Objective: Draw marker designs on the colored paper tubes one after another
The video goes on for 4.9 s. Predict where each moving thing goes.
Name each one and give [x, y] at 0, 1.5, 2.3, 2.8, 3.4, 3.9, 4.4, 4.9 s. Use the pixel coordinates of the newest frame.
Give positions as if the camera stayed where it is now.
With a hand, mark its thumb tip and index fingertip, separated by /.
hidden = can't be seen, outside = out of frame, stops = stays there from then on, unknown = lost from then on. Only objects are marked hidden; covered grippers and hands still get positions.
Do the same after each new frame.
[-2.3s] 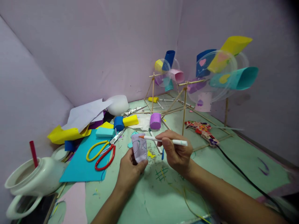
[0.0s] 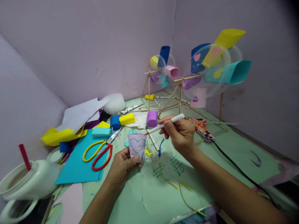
pale lavender paper tube: [137, 147] [138, 147] [133, 141] [128, 138] [132, 138] [138, 142] [139, 147] [140, 149]
white marker with orange tip: [165, 124] [161, 124] [163, 120] [156, 139] [151, 144] [155, 123] [149, 136] [146, 137]
left hand: [142, 155]/[141, 150] [144, 154]/[141, 148] [129, 146]/[137, 149] [127, 145]/[133, 147] [133, 145]/[130, 148] [139, 151]/[134, 152] [141, 155]/[136, 155] [140, 155]/[139, 147]
right hand: [164, 122]/[158, 124] [157, 126]/[154, 122] [160, 121]/[155, 120] [156, 138]/[148, 139] [147, 145]/[143, 147] [151, 131]/[149, 125] [143, 144]/[144, 136] [142, 149]/[143, 139]

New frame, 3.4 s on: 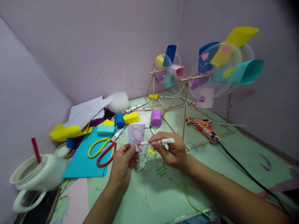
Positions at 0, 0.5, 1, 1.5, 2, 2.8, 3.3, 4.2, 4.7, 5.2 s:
pale lavender paper tube: [136, 136] [142, 140] [144, 145] [145, 148] [138, 142] [138, 142] [138, 142] [137, 140] [137, 139] [137, 137]
white marker with orange tip: [156, 142] [161, 121] [154, 134] [151, 136] [170, 120] [158, 138] [161, 137] [158, 139] [155, 142] [156, 141]
left hand: [138, 143]/[135, 146] [144, 149]/[138, 151] [145, 153]/[140, 153] [145, 153]/[143, 146] [142, 151]/[137, 142] [142, 150]/[138, 143] [142, 150]/[138, 143] [140, 147]/[136, 140] [139, 145]/[137, 140] [135, 146]/[136, 138]
right hand: [153, 143]/[149, 145] [157, 130]/[155, 123] [147, 142]/[149, 134] [147, 147]/[148, 137] [171, 120]/[166, 119] [153, 138]/[150, 139] [155, 137]/[151, 137] [155, 138]/[152, 141] [151, 142]/[148, 144] [152, 142]/[149, 143]

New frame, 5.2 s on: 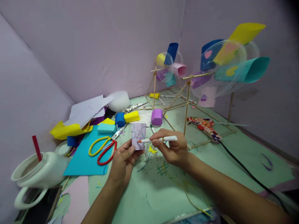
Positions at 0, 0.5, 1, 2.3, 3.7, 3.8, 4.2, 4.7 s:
pale lavender paper tube: [138, 136] [136, 135] [135, 134] [145, 141] [138, 138] [138, 138] [125, 131] [141, 139]
white marker with orange tip: [157, 140] [158, 140] [163, 138] [155, 128] [165, 132] [170, 128] [165, 118] [153, 128]
left hand: [136, 144]/[137, 137] [135, 144]/[136, 137] [134, 143]/[134, 136] [142, 149]/[144, 144] [142, 147]/[136, 141] [141, 147]/[135, 140] [125, 140]/[127, 137] [137, 143]/[137, 142]
right hand: [154, 141]/[150, 142] [155, 140]/[152, 142] [159, 136]/[155, 138] [153, 136]/[153, 130] [161, 134]/[158, 133] [167, 129]/[164, 127] [159, 125]/[159, 116] [150, 137]/[148, 127]

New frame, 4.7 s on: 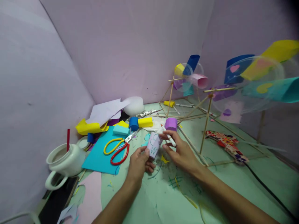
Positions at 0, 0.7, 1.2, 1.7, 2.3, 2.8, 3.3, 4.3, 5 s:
pale lavender paper tube: [154, 145] [162, 147] stops
bright purple paper tube: [171, 124] [171, 124] [171, 124] [171, 124] [171, 124] [171, 124] [165, 117] [155, 142] [157, 142]
white marker with orange tip: [168, 136] [191, 126] [209, 123] [202, 126] [231, 120] [227, 120] [204, 120] [194, 138] [189, 141]
left hand: [151, 148]/[149, 148] [122, 132]/[119, 130] [116, 134]/[116, 134] [123, 130]/[124, 129] [134, 118]/[134, 114] [169, 120]/[161, 118] [172, 120]/[165, 115] [162, 147]/[158, 140] [166, 150]/[158, 139]
right hand: [165, 146]/[163, 134] [184, 129]/[185, 124] [197, 127]/[200, 120] [191, 130]/[194, 123] [212, 125]/[224, 119] [208, 127]/[220, 120] [191, 129]/[197, 116] [192, 139]/[188, 134] [185, 143]/[181, 139]

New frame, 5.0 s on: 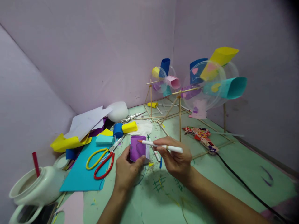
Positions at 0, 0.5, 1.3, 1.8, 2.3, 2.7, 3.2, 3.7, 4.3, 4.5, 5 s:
bright purple paper tube: [138, 149] [138, 148] [138, 147] [136, 145] [131, 143] [117, 138] [118, 138] [119, 139] [138, 150] [137, 149] [136, 146]
white marker with orange tip: [160, 146] [166, 140] [172, 136] [172, 132] [180, 127] [154, 129] [153, 132] [153, 134] stops
white marker with green tip: [156, 153] [156, 153] [156, 153] [156, 153] [156, 153] [156, 153] [154, 150] [155, 147] [151, 139] [151, 140] [166, 138]
left hand: [145, 155]/[139, 145] [144, 154]/[141, 145] [136, 150]/[138, 140] [132, 149]/[139, 146] [125, 147]/[133, 143] [111, 145]/[119, 137] [112, 146]/[117, 136] [115, 146]/[119, 138] [137, 150]/[141, 145] [141, 155]/[140, 144] [138, 150]/[140, 147]
right hand: [158, 148]/[152, 144] [162, 141]/[158, 139] [169, 136]/[164, 136] [171, 133]/[166, 132] [179, 127]/[175, 124] [160, 144]/[151, 136] [154, 149]/[152, 150] [156, 144]/[153, 146] [142, 149]/[143, 136] [148, 143]/[146, 134] [161, 139]/[157, 138]

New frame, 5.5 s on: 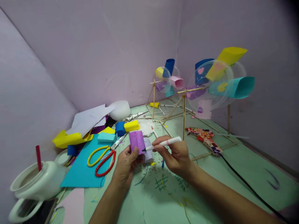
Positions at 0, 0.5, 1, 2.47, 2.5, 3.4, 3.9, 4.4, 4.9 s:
bright purple paper tube: [137, 142] [137, 143] [140, 147] [149, 147] [149, 147] [144, 141] [142, 140] [150, 145] [149, 145]
white marker with green tip: [162, 144] [173, 135] [175, 134] [166, 133] [166, 133] [172, 141] [175, 140] [166, 130] [166, 131]
left hand: [140, 145]/[141, 143] [134, 144]/[139, 143] [135, 146]/[143, 145] [141, 148]/[148, 146] [141, 147]/[146, 144] [147, 152]/[145, 142] [139, 150]/[140, 142] [141, 154]/[147, 155] [152, 156]/[143, 142]
right hand: [155, 147]/[152, 147] [168, 136]/[164, 133] [164, 136]/[161, 135] [156, 137]/[154, 131] [156, 137]/[155, 131] [161, 142]/[157, 146] [164, 140]/[159, 144] [158, 132]/[153, 129] [158, 133]/[155, 132]

